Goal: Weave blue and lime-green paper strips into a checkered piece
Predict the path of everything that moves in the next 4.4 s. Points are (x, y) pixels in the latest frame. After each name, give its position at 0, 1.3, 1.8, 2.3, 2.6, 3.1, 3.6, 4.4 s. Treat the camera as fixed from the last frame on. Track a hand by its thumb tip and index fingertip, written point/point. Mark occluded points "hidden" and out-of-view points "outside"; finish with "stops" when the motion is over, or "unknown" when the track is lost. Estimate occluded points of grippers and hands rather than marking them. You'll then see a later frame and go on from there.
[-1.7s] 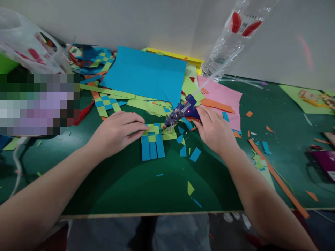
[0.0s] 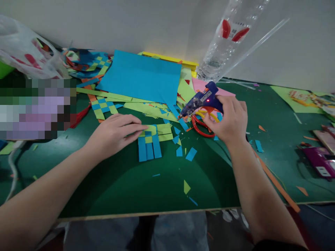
blue hot glue gun: (204, 98) (228, 102) stops
scissors with red and yellow handles: (195, 119) (195, 119) (197, 116) (198, 116) (204, 113) (197, 116) (187, 129) (186, 131)
left hand: (140, 131)/(146, 128) (141, 131)/(144, 130) (141, 130)/(143, 129) (141, 132)/(145, 131) (141, 132)/(146, 131) (144, 134)/(146, 133) (145, 138)/(148, 134) (146, 141)/(151, 136)
right hand: (208, 113)/(211, 98) (224, 112)/(238, 103) (202, 121)/(204, 114) (201, 123)/(206, 118) (205, 122)/(210, 116) (200, 118)/(198, 116) (190, 123)/(195, 125) (187, 126)/(194, 128)

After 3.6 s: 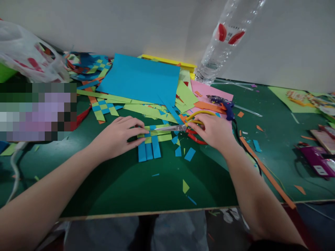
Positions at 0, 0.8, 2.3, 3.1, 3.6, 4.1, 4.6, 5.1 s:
scissors with red and yellow handles: (184, 128) (183, 131) (187, 130) (184, 130) (185, 131) (187, 130) (191, 129) (189, 130)
right hand: (188, 123)/(194, 125) (186, 126)/(193, 128) (191, 125)/(195, 125) (187, 126)/(194, 126) (187, 126)/(193, 125) (191, 125)/(197, 125) (194, 124)/(202, 126) (191, 125)/(198, 126)

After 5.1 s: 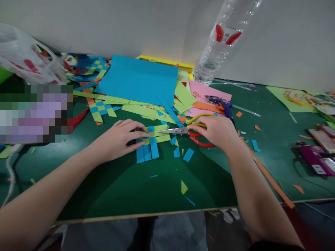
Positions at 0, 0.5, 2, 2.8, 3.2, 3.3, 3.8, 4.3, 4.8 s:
scissors with red and yellow handles: (187, 130) (190, 123) (194, 126) stops
left hand: (143, 143)/(149, 138) (144, 142)/(150, 138) (153, 156)/(160, 147) (151, 149)/(157, 144) (152, 152)/(158, 143) (151, 151)/(157, 144) (151, 151)/(155, 147) (149, 146)/(152, 140) (151, 146)/(151, 125)
right hand: (189, 126)/(196, 126) (194, 120)/(198, 121) (207, 113)/(209, 118) (213, 110)/(212, 116) (211, 111)/(211, 117) (210, 111)/(211, 118) (210, 111)/(211, 118) (206, 112)/(206, 117) (167, 153)/(169, 148)

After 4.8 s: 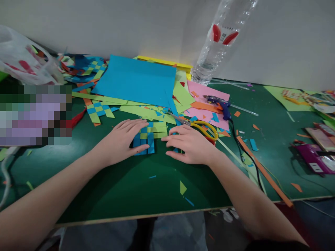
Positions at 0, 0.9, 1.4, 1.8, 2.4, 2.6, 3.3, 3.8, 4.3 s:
left hand: (150, 147)/(149, 125) (148, 147)/(150, 127) (149, 147)/(152, 129) (148, 143)/(151, 130) (148, 142)/(150, 130) (148, 142)/(151, 130) (145, 142)/(146, 143) (146, 142)/(148, 142) (145, 137)/(150, 130)
right hand: (166, 153)/(168, 149) (164, 159)/(164, 148) (164, 159)/(163, 148) (165, 158)/(164, 153) (164, 161)/(156, 152) (164, 162)/(153, 149) (165, 159)/(153, 147) (167, 156)/(163, 154) (164, 163)/(158, 159)

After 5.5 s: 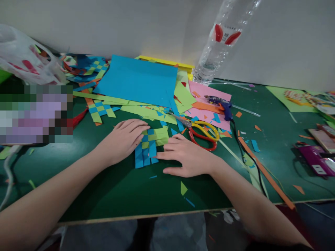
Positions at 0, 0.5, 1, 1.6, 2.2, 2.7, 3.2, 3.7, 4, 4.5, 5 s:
blue hot glue gun: (221, 102) (221, 102) (221, 102) (221, 102) (221, 102) (221, 102) (221, 103) (220, 104) (227, 98) (215, 95) (188, 106)
left hand: (143, 135)/(150, 128) (143, 136)/(152, 126) (141, 135)/(149, 125) (149, 152)/(149, 146) (147, 145)/(150, 146) (146, 145)/(149, 147) (144, 141)/(147, 142) (142, 137)/(144, 138) (142, 134)/(141, 135) (140, 130)/(138, 131) (139, 128)/(137, 130)
right hand: (162, 171)/(153, 158) (163, 168)/(151, 151) (163, 167)/(152, 149) (163, 166)/(153, 150) (163, 166)/(152, 149) (202, 113)/(197, 112) (230, 111)/(231, 109) (228, 112)/(228, 111) (235, 107)/(234, 106) (227, 103)/(222, 102) (189, 118)/(196, 109)

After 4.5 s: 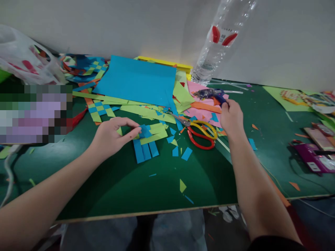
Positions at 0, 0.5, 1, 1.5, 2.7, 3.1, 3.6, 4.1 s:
blue hot glue gun: (213, 95) (186, 105) (173, 113) (170, 115) (169, 116) (169, 116) (170, 115) (173, 112)
right hand: (224, 102)/(220, 102) (188, 117)/(195, 109) (182, 123)/(184, 110) (180, 124)/(181, 113) (181, 123)/(180, 113) (181, 123)/(180, 113) (181, 124)/(180, 113) (181, 125)/(185, 110)

